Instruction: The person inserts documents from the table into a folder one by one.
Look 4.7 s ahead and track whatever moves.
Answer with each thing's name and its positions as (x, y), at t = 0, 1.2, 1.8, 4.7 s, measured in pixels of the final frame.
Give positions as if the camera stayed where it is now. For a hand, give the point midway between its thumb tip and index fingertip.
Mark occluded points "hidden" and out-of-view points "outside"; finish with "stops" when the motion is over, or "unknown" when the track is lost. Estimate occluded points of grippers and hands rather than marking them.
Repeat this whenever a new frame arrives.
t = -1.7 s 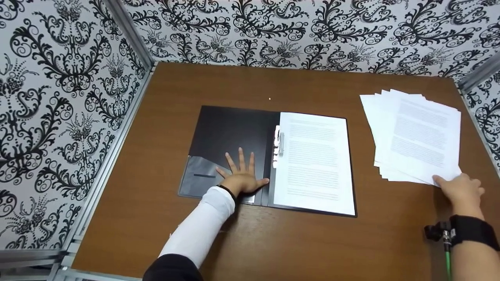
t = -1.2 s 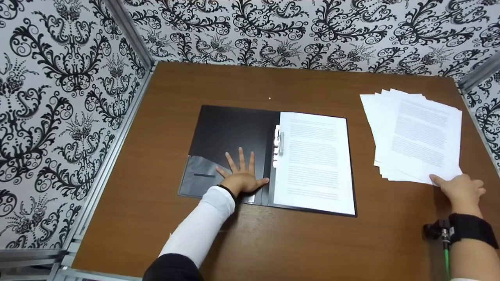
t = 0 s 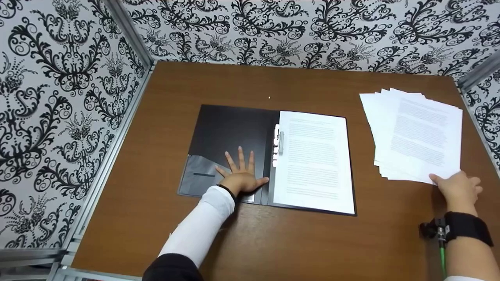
plain printed sheet: (423, 137) (422, 138) (422, 138) (381, 127)
right hand: (448, 181) (449, 181) (449, 182) (406, 174)

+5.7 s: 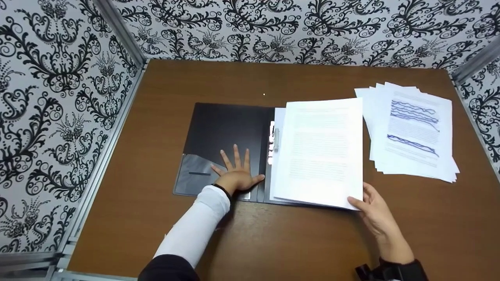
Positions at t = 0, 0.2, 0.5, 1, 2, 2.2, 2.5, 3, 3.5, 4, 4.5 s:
plain printed sheet: (321, 153) (315, 154) (313, 155) (311, 155) stops
right hand: (352, 192) (349, 193) (347, 192) (346, 188) (348, 188) (349, 188) (349, 189) (350, 187) (350, 186) (376, 170) (421, 151)

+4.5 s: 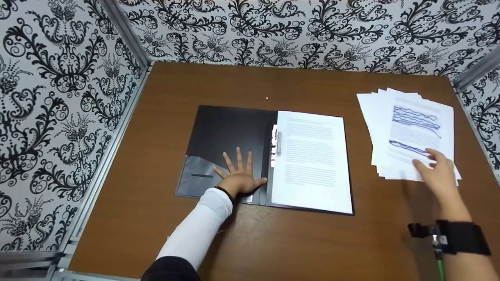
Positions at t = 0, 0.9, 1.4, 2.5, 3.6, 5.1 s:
sheet with two blue scribbled bands: (416, 138) (416, 138) (416, 139) (418, 139) hidden (390, 117)
right hand: (423, 157) (449, 173) (445, 176) (452, 172) unknown

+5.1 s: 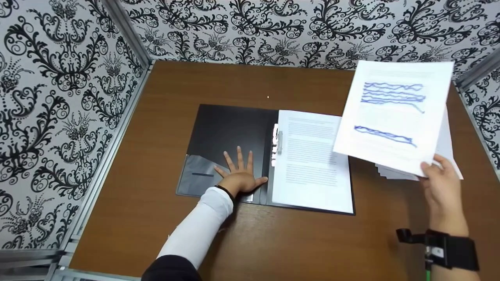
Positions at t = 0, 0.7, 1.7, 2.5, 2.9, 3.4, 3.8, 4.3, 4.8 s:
sheet with two blue scribbled bands: (392, 116) (339, 142) (315, 158) stops
right hand: (426, 160) (375, 180) (354, 192) (354, 190) (353, 191) (352, 192) (351, 192) (354, 192) (368, 178)

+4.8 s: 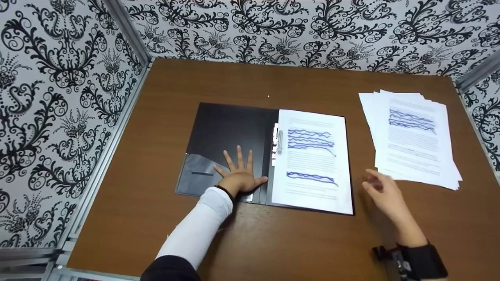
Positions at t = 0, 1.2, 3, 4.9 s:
sheet with one blue scribbled band: (412, 137) (412, 137) (410, 136) (381, 126)
right hand: (368, 178) (446, 174) (446, 176) (406, 178)

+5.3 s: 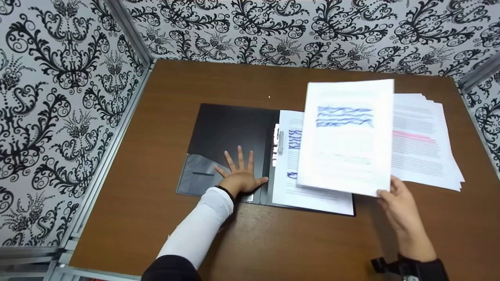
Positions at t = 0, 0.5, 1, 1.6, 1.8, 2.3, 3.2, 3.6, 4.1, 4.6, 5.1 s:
sheet with one blue scribbled band: (346, 137) (331, 150) (319, 159) (315, 159) stops
right hand: (380, 184) (366, 196) (357, 201) (354, 197) (354, 195) (354, 196) (357, 198) (370, 187) (412, 170) (455, 173) (453, 176)

